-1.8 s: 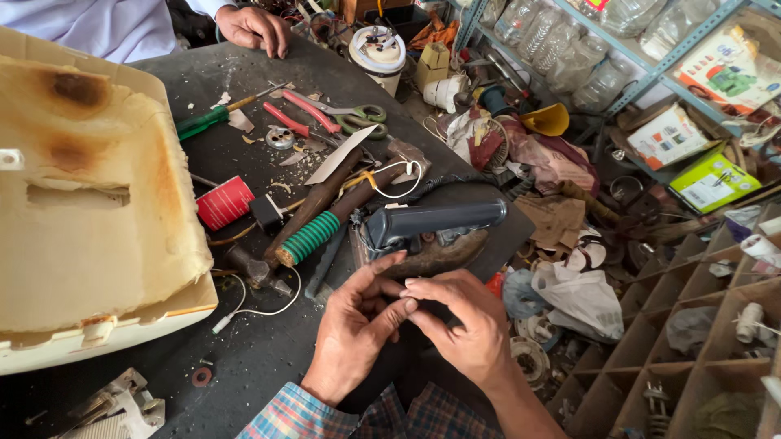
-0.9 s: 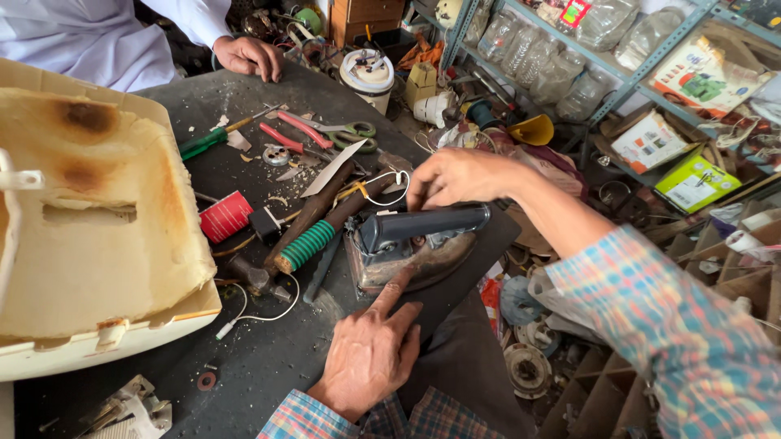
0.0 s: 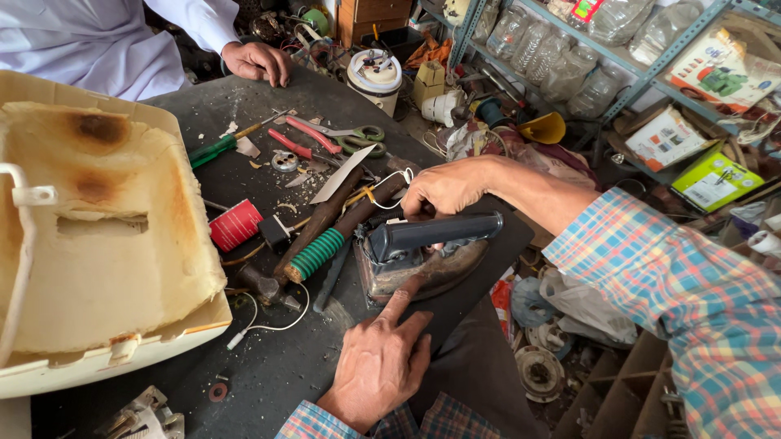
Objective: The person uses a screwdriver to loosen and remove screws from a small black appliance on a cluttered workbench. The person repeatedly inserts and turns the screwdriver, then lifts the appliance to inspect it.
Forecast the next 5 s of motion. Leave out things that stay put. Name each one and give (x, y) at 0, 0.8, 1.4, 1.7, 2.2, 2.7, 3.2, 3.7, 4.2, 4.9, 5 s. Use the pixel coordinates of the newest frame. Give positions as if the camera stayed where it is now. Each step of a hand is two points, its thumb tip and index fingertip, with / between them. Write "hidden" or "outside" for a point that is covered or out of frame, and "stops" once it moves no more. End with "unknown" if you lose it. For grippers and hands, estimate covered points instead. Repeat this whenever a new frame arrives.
left hand: (423, 341)/(425, 318) (423, 341)/(427, 319) (422, 341)/(426, 319) (423, 342)/(426, 319) (386, 297)/(377, 262) (388, 299)/(348, 231) stops
right hand: (439, 253)/(426, 233) (442, 258)/(429, 221) (435, 258)/(380, 208) (439, 253)/(390, 209) (439, 251)/(416, 217) (437, 248)/(416, 211) (439, 251)/(427, 216) (434, 251)/(422, 214) (433, 253)/(408, 206) (436, 254)/(399, 206) (435, 254)/(401, 206)

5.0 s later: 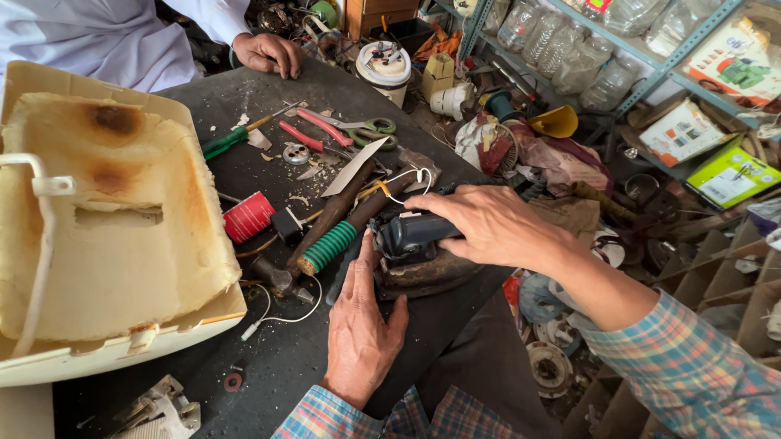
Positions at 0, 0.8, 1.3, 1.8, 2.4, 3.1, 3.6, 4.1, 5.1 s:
left hand: (400, 298)/(360, 228) (401, 299)/(361, 228) (401, 301)/(361, 228) (402, 303)/(361, 227) (401, 301)/(360, 229) (397, 301)/(358, 231) (396, 301)/(356, 228) (392, 302)/(351, 234) (402, 290)/(354, 202)
right hand: (447, 249)/(413, 199) (448, 247)/(413, 199) (446, 248)/(413, 200) (445, 247)/(412, 199) (442, 249)/(403, 203) (439, 248)/(397, 204) (440, 254)/(401, 204) (500, 250)/(499, 237) (483, 259)/(489, 234)

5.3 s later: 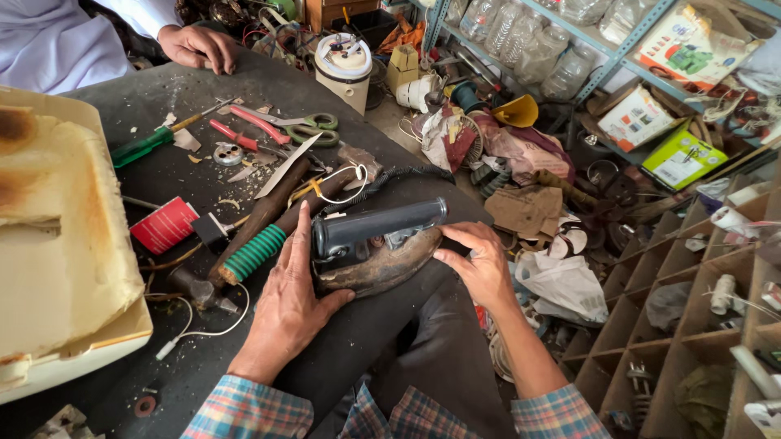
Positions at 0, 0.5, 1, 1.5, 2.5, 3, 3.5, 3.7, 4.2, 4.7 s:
left hand: (349, 296)/(296, 199) (353, 299)/(300, 203) (356, 303)/(302, 200) (356, 302)/(300, 202) (366, 303)/(309, 205) (368, 301)/(311, 206) (373, 298)/(316, 203) (377, 294)/(320, 200) (380, 293)/(325, 200) (373, 302)/(321, 211)
right hand: (436, 255)/(443, 230) (444, 247)/(447, 229) (453, 234)/(456, 216) (387, 245)/(340, 192) (394, 243)/(369, 200) (393, 248)/(349, 209) (394, 249)/(345, 208) (403, 244)/(370, 203) (411, 239)/(377, 198) (397, 226)/(358, 181)

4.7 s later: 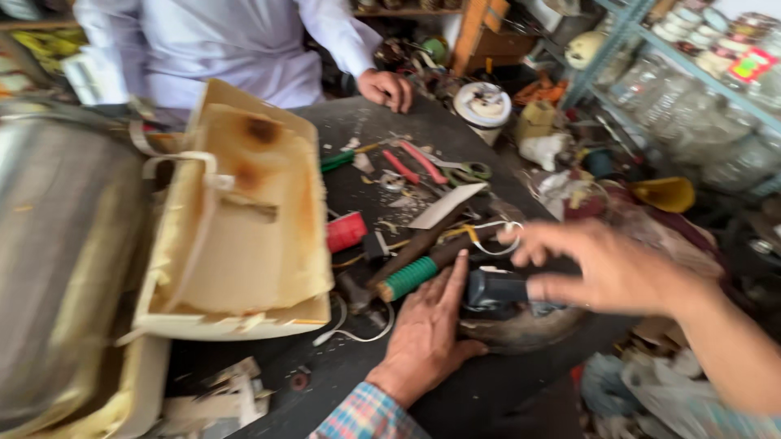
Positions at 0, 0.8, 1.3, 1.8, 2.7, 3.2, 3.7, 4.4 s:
clothes iron with black handle: (519, 307) (530, 325) (535, 326) (525, 320) (509, 304) stops
hammer with green ribbed grip: (444, 255) (419, 182) (429, 191) (423, 197) stops
small steel wrench: hidden (433, 264) (433, 264) (421, 273) (409, 210) (547, 321) (526, 320) (524, 324)
left hand: (483, 354)/(458, 251) (476, 380)/(461, 269) (482, 386)/(465, 276) (480, 364)/(458, 267) (469, 343)/(446, 249) (471, 340)/(443, 242) stops
right hand: (532, 287)/(500, 232) (470, 219)/(436, 188) (475, 205)/(444, 179) (452, 265)/(435, 257) (433, 218)/(426, 211) (565, 342)/(558, 325) (529, 352)/(531, 333) (536, 387)/(528, 343)

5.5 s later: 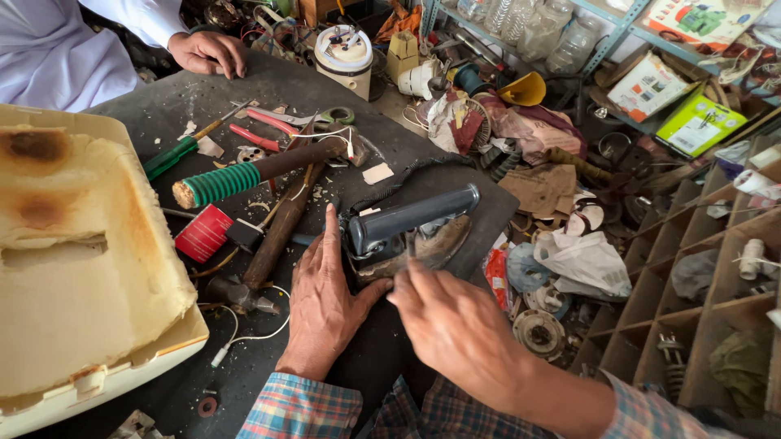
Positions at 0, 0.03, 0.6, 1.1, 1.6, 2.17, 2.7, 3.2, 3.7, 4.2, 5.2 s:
small steel wrench: (411, 252) (413, 253) (420, 253) (427, 253) (437, 250) (430, 254) (439, 245) (424, 254) (407, 254) (405, 250) (435, 248)
left hand: (387, 285)/(322, 206) (388, 285)/(322, 206) (364, 281)/(317, 203) (388, 286)/(318, 203) stops
right hand: (399, 303)/(404, 274) (402, 303)/(408, 274) (377, 297)/(369, 277) (446, 283)/(439, 279) (466, 284)/(456, 278) (450, 295)/(442, 281) (477, 278)/(462, 266) (450, 304)/(434, 285) (401, 301)/(396, 278) (408, 292)/(402, 273) (461, 293)/(450, 277)

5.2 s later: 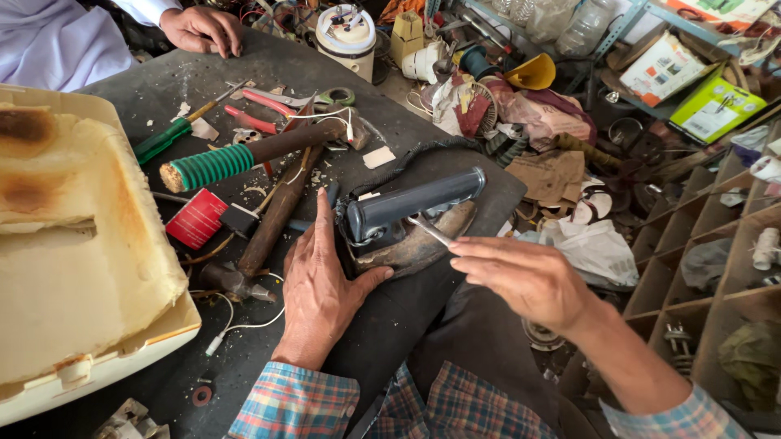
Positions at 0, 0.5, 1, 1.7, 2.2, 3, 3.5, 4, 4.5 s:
small steel wrench: (438, 235) (429, 240) (427, 242) (418, 241) (402, 255) (375, 279) (432, 245) (442, 238) (430, 242)
left hand: (389, 276)/(313, 190) (389, 278)/(312, 192) (391, 277)/(313, 192) (392, 276)/(313, 190) (365, 260)/(314, 186) (368, 269)/(311, 190) (393, 278)/(315, 194) (388, 279)/(312, 192) (382, 280)/(322, 181)
right hand: (464, 282)/(453, 265) (452, 295)/(445, 273) (441, 294)/(435, 273) (415, 297)/(416, 273) (381, 281)/(367, 252) (380, 272)/(365, 257) (438, 269)/(428, 263) (464, 266)/(452, 263) (453, 271)/(440, 263)

